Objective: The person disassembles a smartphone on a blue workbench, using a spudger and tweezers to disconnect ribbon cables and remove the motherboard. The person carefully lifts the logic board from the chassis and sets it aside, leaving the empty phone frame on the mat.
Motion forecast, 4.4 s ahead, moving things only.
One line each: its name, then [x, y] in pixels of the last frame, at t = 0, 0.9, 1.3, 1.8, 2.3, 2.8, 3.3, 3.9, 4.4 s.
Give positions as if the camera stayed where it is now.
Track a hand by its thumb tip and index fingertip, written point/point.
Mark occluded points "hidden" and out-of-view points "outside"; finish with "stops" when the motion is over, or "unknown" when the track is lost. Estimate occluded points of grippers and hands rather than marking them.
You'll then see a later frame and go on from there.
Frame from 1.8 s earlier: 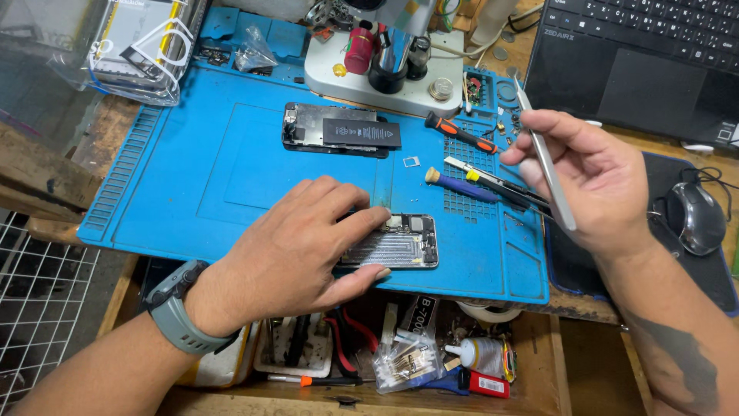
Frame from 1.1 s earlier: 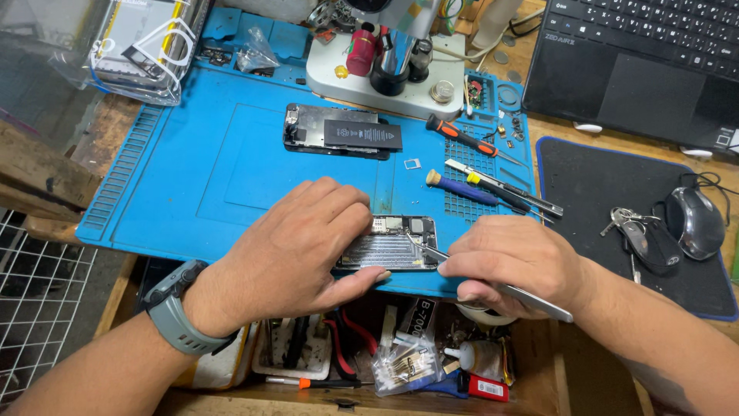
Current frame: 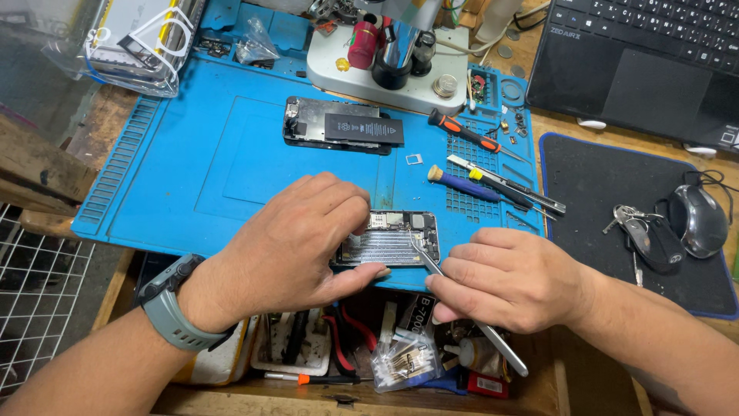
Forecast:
metal tweezers: [471, 310] [478, 295] [473, 301] [465, 308] [478, 299] [487, 300] [474, 312] [468, 310] [468, 307]
left hand: [378, 273]/[354, 230] [372, 271]/[403, 218] [370, 269]/[401, 214] [402, 392]/[417, 318] outside/[435, 408] [383, 244]/[368, 221] [387, 240]/[372, 219] [389, 239]/[365, 228] [391, 240]/[371, 222]

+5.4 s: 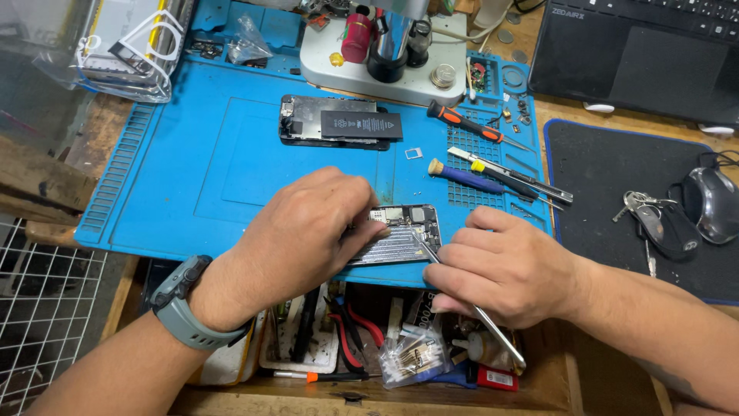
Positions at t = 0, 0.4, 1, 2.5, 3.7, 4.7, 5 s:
metal tweezers: [468, 300] [560, 266] [493, 228] [518, 237] hidden hidden hidden
black screwdriver with yellow cap: [510, 183] [510, 183] [510, 183] [531, 160] [468, 194] [435, 193] [429, 194]
left hand: [383, 232]/[355, 217] [384, 264]/[354, 204] [379, 270]/[357, 210] [391, 289]/[404, 216] [380, 281]/[374, 214] [376, 279]/[358, 220] [376, 277]/[353, 220]
right hand: [433, 306]/[437, 275] [505, 258]/[505, 230] [475, 244]/[509, 233] [522, 170]/[522, 153] [456, 209]/[503, 162] [424, 205]/[444, 155] [422, 208]/[436, 164]

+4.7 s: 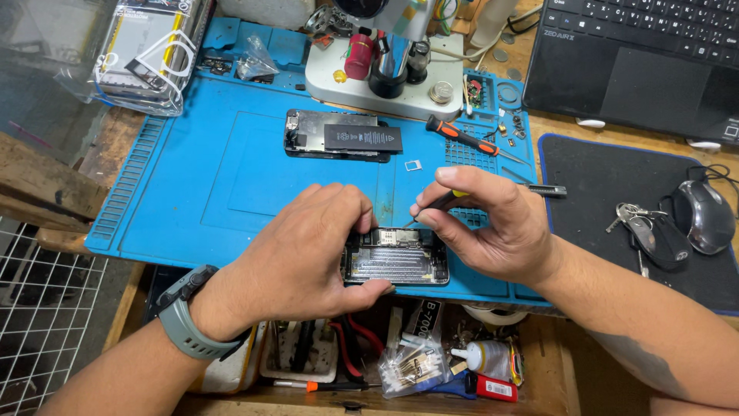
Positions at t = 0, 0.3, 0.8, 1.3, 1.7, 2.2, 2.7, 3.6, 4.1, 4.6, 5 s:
black screwdriver with yellow cap: [439, 205] [434, 206] [425, 209] [421, 205] [416, 210] [422, 205] [421, 205] [423, 202] [422, 207] stops
left hand: [380, 288]/[363, 230] [380, 286]/[358, 230] [379, 288]/[357, 232] [379, 287]/[357, 230] [378, 286]/[356, 229] [377, 288]/[357, 231] [378, 287]/[366, 233] [379, 290]/[404, 236] stops
right hand: [427, 216]/[446, 169] [424, 219]/[439, 177] [411, 229]/[427, 193] [412, 216]/[416, 189] [416, 236]/[420, 190] [413, 211]/[417, 180] [425, 215]/[426, 176] [430, 203]/[427, 162] [417, 217]/[422, 181] [424, 221]/[427, 172] [420, 217]/[422, 178]

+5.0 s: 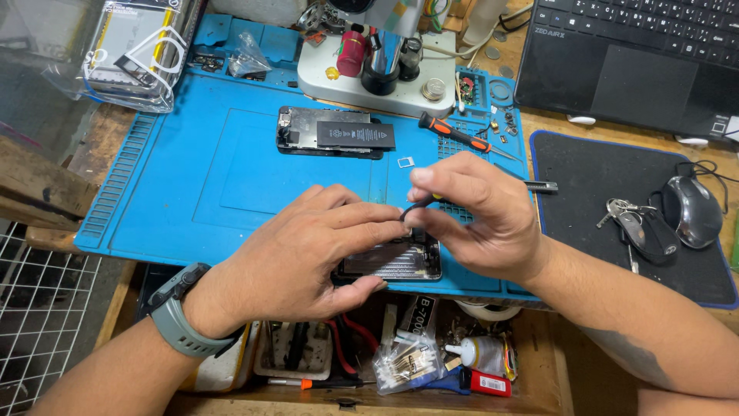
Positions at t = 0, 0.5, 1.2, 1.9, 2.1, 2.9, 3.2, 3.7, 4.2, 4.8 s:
open phone chassis: [386, 254] [385, 253] [382, 252] [381, 251] [378, 251] [376, 249] [375, 249] [383, 247] [395, 247] [403, 253]
black screwdriver with yellow cap: [419, 205] [423, 194] [417, 193] [458, 144] [456, 136] [449, 137] [452, 137] [465, 141] [493, 147] [434, 193]
left hand: [372, 288]/[404, 229] [373, 288]/[394, 221] [373, 285]/[375, 224] [376, 287]/[375, 225] [373, 285]/[369, 222] [374, 283]/[356, 210] [356, 285]/[346, 209] [344, 280]/[338, 206] [348, 281]/[336, 220] [354, 287]/[347, 219]
right hand: [414, 213]/[416, 174] [418, 207]/[426, 156] [415, 205]/[421, 156] [455, 159]/[500, 87] [449, 143]/[459, 106] [449, 133]/[450, 127] [456, 137]/[451, 128] [455, 155]/[456, 135] [484, 159]/[510, 122] [439, 201]/[456, 172]

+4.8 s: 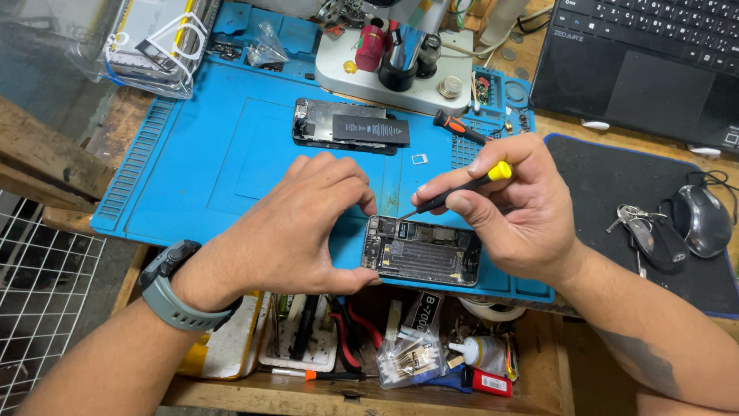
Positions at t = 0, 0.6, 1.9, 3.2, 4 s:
metal tweezers: [523, 232] [523, 232] [632, 167] [489, 312] [474, 317]
black screwdriver with yellow cap: [457, 192] [488, 137] [484, 153] stops
right hand: [460, 200]/[480, 172] [482, 152]/[489, 120] [597, 187]/[598, 181] [472, 326]/[474, 301] [459, 330]/[464, 308]

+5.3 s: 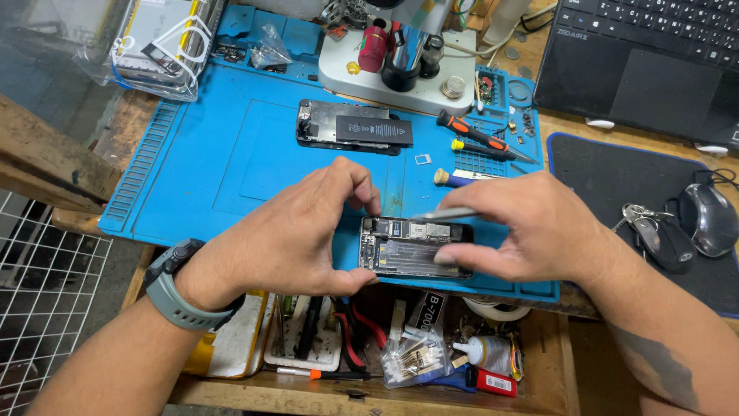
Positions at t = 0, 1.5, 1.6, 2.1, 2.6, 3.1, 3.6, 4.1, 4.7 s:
metal tweezers: [462, 213] [462, 222] [461, 222] [466, 221] [472, 228] [473, 241] [470, 236] [440, 225] [438, 225]
phone logic board: [418, 230] [419, 233] [418, 233] [419, 233] [414, 231] [413, 230] [402, 211] [395, 199] [397, 199]
left hand: [368, 278]/[367, 201] [371, 281]/[365, 205] [371, 281]/[368, 205] [371, 281]/[378, 207] [377, 249]/[379, 226] [379, 244]/[386, 229] [376, 236]/[377, 225] [377, 226]/[377, 217] [377, 225]/[379, 211]
right hand: [444, 262]/[445, 212] [448, 255]/[461, 231] [449, 254]/[464, 232] [450, 252]/[459, 231] [452, 248]/[454, 214] [433, 247]/[439, 209] [472, 240]/[468, 226] [442, 239]/[443, 222] [444, 237]/[450, 222]

